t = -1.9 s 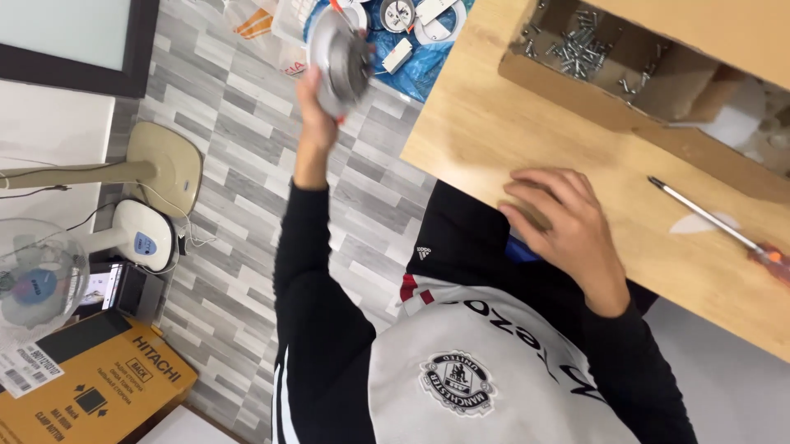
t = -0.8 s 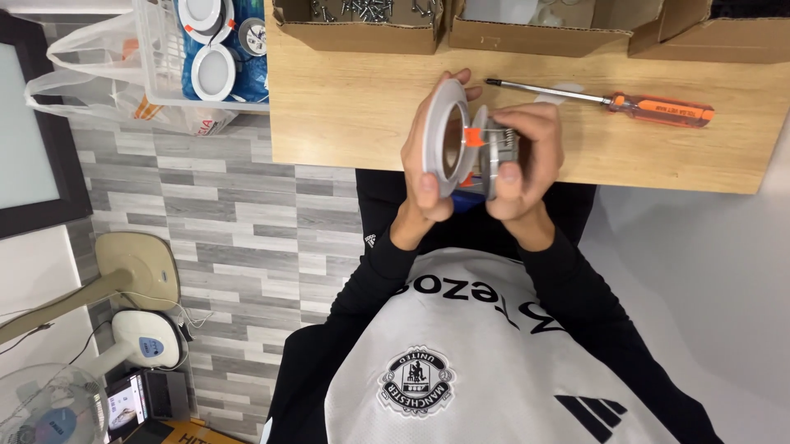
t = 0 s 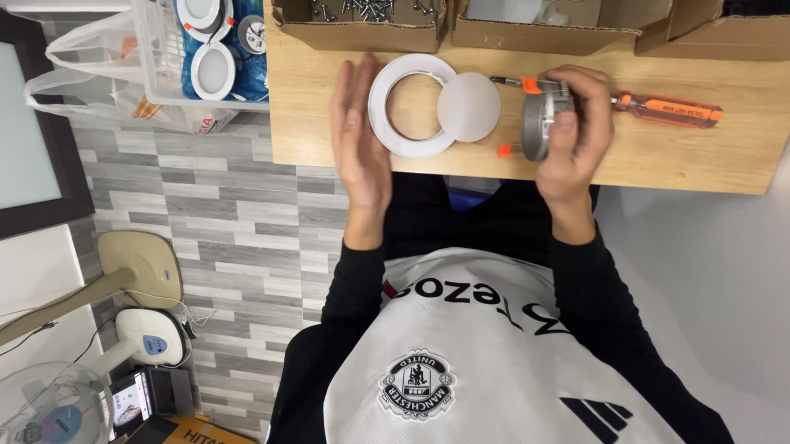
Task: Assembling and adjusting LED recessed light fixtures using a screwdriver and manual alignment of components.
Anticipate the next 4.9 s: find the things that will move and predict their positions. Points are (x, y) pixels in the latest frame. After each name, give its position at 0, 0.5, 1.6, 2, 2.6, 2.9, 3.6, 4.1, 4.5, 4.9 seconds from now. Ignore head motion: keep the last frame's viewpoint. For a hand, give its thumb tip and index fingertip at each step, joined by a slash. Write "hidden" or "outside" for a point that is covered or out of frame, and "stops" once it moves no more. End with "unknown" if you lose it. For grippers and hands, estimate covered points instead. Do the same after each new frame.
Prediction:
grey metal LED housing with orange spring clips: (544, 120) (541, 164) stops
orange-handled screwdriver: (615, 101) (615, 101) (687, 123) (724, 188) (679, 165) (668, 177) (672, 163) (674, 182) (672, 182) (657, 200)
left hand: (354, 114)/(347, 66) (537, 238)/(507, 115) (556, 200)/(534, 118) (558, 197)/(535, 120) (558, 195)/(535, 120) (559, 196)/(537, 121) (556, 190)/(539, 123) stops
right hand: (568, 113)/(551, 80) (596, 118)/(531, 123) (763, 133)/(757, 115) outside/(787, 185) outside/(765, 150) (767, 217)/(749, 163) (704, 163)/(716, 133) (728, 198)/(728, 173) (714, 185)/(717, 177) (752, 228)/(693, 213)

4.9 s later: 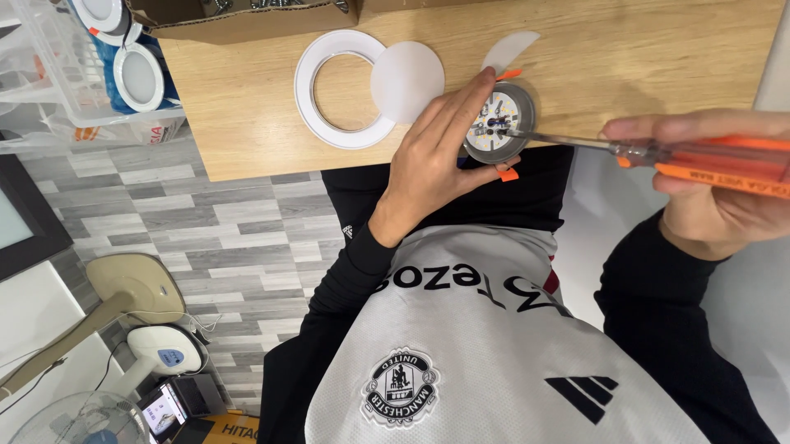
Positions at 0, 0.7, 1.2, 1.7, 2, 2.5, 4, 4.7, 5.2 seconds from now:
orange-handled screwdriver: (632, 150) (629, 169) (629, 138) (610, 156) (613, 136) (614, 141) (633, 136) (687, 103) (684, 16)
left hand: (522, 151)/(488, 83) (519, 146)/(488, 80) (517, 149)/(488, 81) (513, 141)/(488, 78) (515, 135)/(486, 79) (515, 134)/(488, 78) (516, 137)/(487, 76) (517, 142)/(487, 77) (504, 167)/(492, 92)
right hand: (741, 172)/(674, 161) (718, 205)/(680, 168) (668, 159)/(702, 127) (666, 188)/(624, 155) (666, 168)/(701, 120) (665, 174)/(689, 132) (665, 174)/(733, 139) outside/(742, 98) (768, 14)/(709, 23)

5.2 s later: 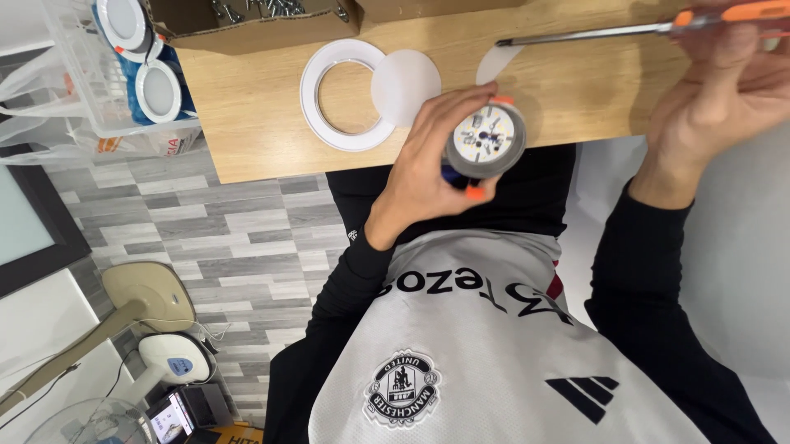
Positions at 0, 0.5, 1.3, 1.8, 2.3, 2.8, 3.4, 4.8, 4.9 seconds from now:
grey metal LED housing with orange spring clips: (485, 138) (460, 131) (453, 91) (456, 91) (456, 90) (460, 91) (464, 90) (457, 127) (457, 125)
orange-handled screwdriver: (667, 27) (646, 54) (647, 156) (622, 185) (620, 189) (626, 188) (609, 205) (625, 46) (610, 50)
left hand: (500, 172)/(485, 101) (427, 152)/(483, 102) (416, 94)/(480, 73) (431, 93)/(482, 67) (430, 91)/(482, 73) (434, 94)/(486, 76) (442, 97)/(490, 76) (419, 141)/(475, 89) (420, 143)/(467, 90)
right hand: (743, 23)/(692, 32) (713, 51)/(740, 30) (721, 197)/(770, 171) (643, 221)/(694, 207) (665, 223)/(637, 185) (684, 242)/(688, 197) (714, 299)/(647, 238) (674, 52)/(750, 22) (634, 57)/(727, 35)

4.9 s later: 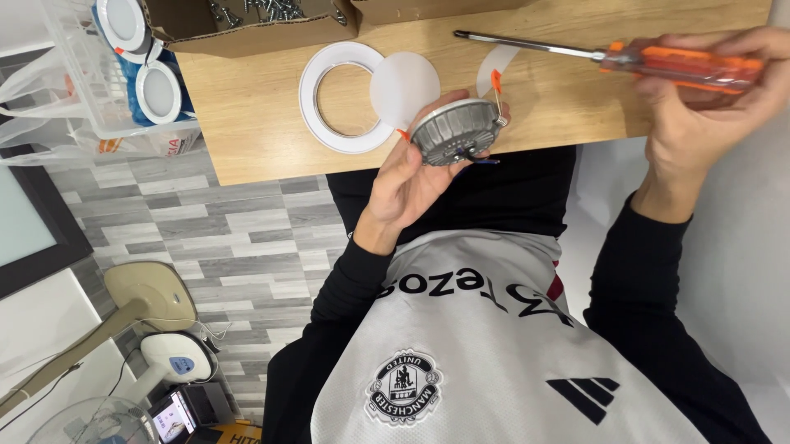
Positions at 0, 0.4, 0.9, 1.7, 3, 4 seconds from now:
grey metal LED housing with orange spring clips: (456, 131) (467, 143) (485, 144) (490, 160) (482, 153) hidden
orange-handled screwdriver: (607, 57) (557, 62) (549, 51) stops
left hand: (418, 149)/(465, 95) (427, 151)/(441, 122) (456, 168)/(450, 130) (464, 183)/(428, 167) (472, 185)/(464, 152) outside
right hand: (632, 63)/(724, 43) (571, 74)/(612, 62) (501, 167)/(533, 93) (514, 161)/(562, 139) (480, 141)/(496, 109) (490, 132)/(495, 112)

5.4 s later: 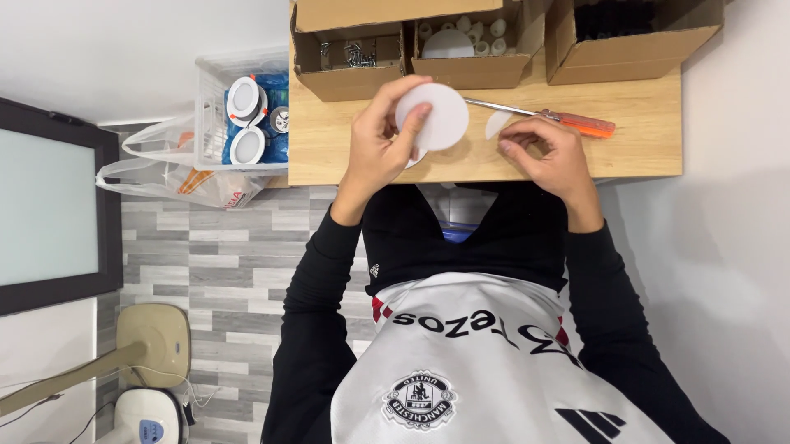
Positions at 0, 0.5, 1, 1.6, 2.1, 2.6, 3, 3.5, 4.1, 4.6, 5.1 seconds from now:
white plastic trim ring: (412, 157) (412, 157) (412, 157) (397, 135) (430, 153) (486, 147) (479, 153) (487, 142) (488, 155) (487, 146) (487, 148)
frosted white diffuser disc: (432, 116) (436, 85) (461, 55) (445, 43) stops
left hand: (424, 110)/(426, 84) (434, 95)/(433, 84) (433, 58)/(450, 44) (415, 118)/(404, 85) (431, 125)/(436, 90) (449, 98)/(487, 94) (462, 112)/(471, 97) (464, 117)/(459, 93) (461, 114)/(464, 96) (458, 118)/(456, 99) (463, 118)/(460, 105)
right hand: (501, 145)/(502, 136) (503, 142)/(505, 135) (505, 138)/(505, 129) (492, 129)/(496, 116) (493, 126)/(495, 109) (515, 129)/(516, 117) (516, 120)/(516, 109) (517, 123)/(523, 107) (524, 126)/(528, 116) stops

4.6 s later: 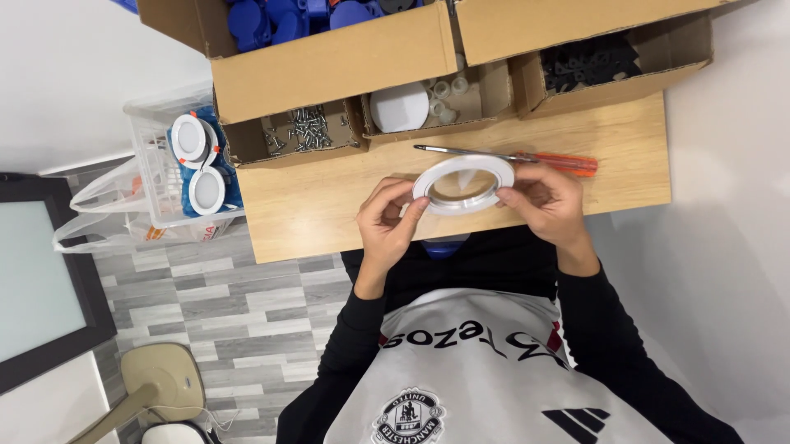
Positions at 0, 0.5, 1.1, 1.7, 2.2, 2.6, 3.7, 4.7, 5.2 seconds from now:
white LED downlight with black wire: (189, 137) (189, 137) (189, 137) (189, 137) (189, 137) (189, 137) (185, 135) (219, 235) (396, 248)
left hand: (427, 198)/(421, 179) (432, 201)/(427, 190) (428, 200)/(423, 185) (426, 207)/(435, 200) (430, 214)/(436, 204) (383, 237)/(387, 226) (201, 122)/(157, 123) (168, 269)/(187, 209) (366, 295)/(395, 189)

